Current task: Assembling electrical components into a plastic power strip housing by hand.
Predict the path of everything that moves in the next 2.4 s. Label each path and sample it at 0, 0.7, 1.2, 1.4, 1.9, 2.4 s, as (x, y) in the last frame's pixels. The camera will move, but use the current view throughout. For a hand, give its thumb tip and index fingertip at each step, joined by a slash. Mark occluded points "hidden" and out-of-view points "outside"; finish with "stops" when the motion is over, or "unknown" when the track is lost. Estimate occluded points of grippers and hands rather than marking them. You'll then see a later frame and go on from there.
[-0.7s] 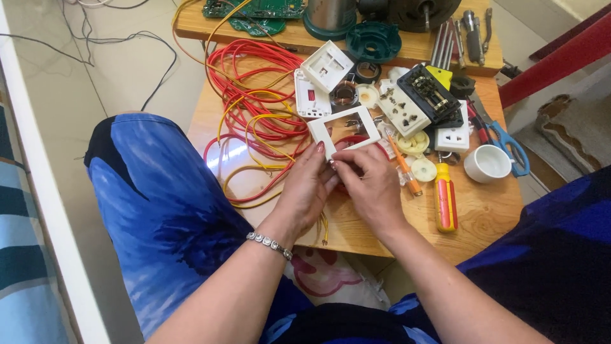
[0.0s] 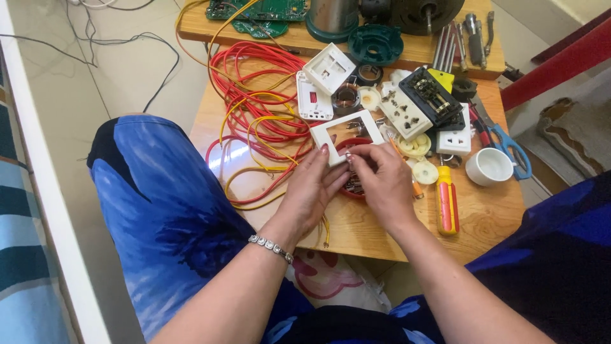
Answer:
white plastic socket faceplate frame: (347, 137) (362, 143) (359, 176) (352, 176) (359, 173) (358, 171)
small metal screw: (347, 155) (349, 156) (354, 148) (342, 154) (366, 147) (376, 146)
left hand: (324, 147)/(328, 139) (335, 158)/(321, 136) (355, 184)/(351, 156) (357, 182)/(353, 156) (348, 176)/(344, 153) (342, 172)/(340, 152)
right hand: (353, 158)/(349, 151) (354, 159)/(348, 143) (361, 153)/(357, 145) (348, 159)/(344, 151) (371, 151)/(370, 147) (382, 150)/(380, 146)

